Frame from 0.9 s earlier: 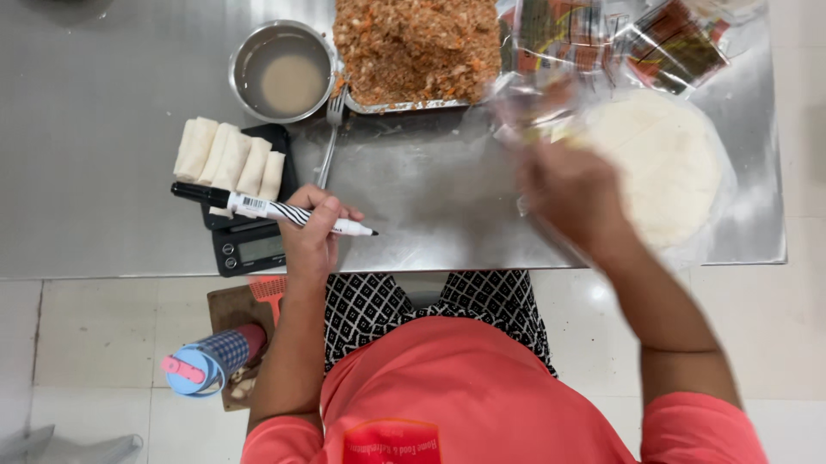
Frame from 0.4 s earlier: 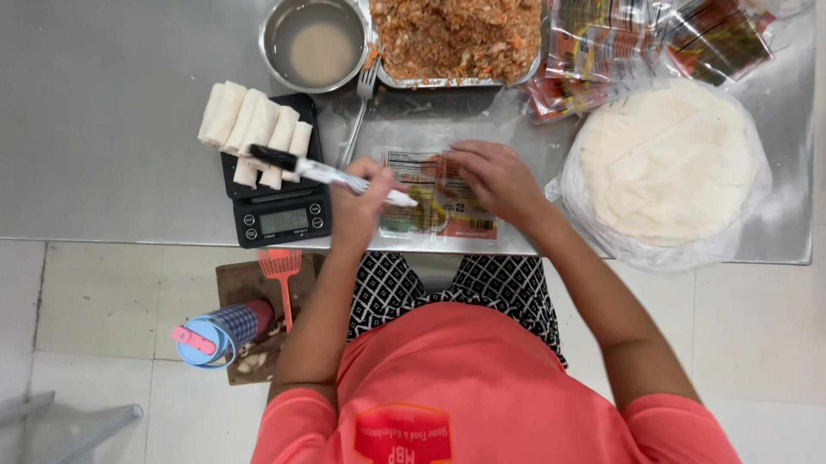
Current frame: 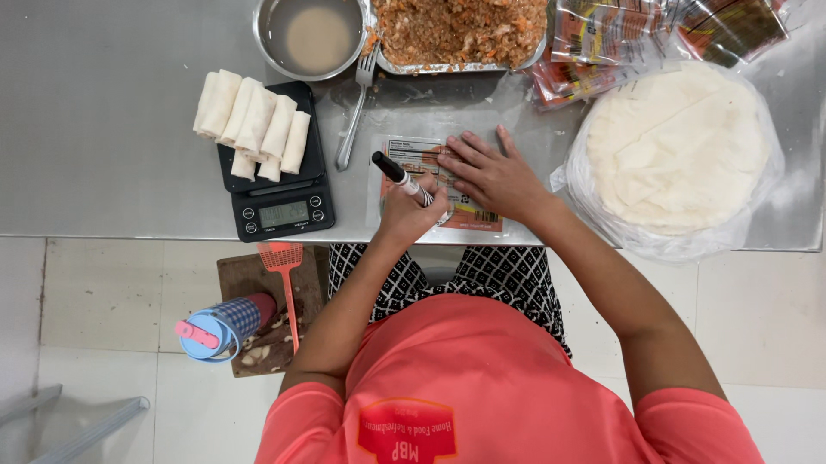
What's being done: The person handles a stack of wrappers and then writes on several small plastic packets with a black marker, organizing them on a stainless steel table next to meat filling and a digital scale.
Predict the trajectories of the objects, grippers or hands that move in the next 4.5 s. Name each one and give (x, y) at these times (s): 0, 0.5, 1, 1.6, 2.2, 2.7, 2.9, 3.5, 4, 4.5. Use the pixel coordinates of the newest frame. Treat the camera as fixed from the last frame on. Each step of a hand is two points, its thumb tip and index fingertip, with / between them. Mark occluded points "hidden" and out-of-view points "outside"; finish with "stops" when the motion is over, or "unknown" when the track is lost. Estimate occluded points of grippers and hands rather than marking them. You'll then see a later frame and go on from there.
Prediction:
black and white marker: (408, 183) (414, 192) (416, 190) (347, 179) (353, 182) (354, 186) (352, 186) (319, 193) (303, 215) (377, 181)
printed plastic packet: (441, 187) (441, 186) (442, 185) (440, 185) (440, 185) (440, 185) (440, 185) (435, 187) (697, 10) (746, 24)
left hand: (444, 191)/(435, 206) (449, 192)/(436, 204) (452, 191)/(442, 200) (387, 173)/(383, 187) (389, 177)/(384, 193) (394, 182)/(388, 196) (391, 182)/(387, 195) (378, 186)/(373, 205) (369, 202)/(365, 222) (429, 204)/(416, 220)
right hand: (454, 183)/(442, 160) (456, 184)/(440, 159) (456, 183)/(440, 159) (456, 182)/(441, 158) (456, 182)/(440, 158) (455, 182)/(440, 158) (455, 182)/(440, 158) (449, 180)/(443, 169) outside (509, 104)/(508, 75)

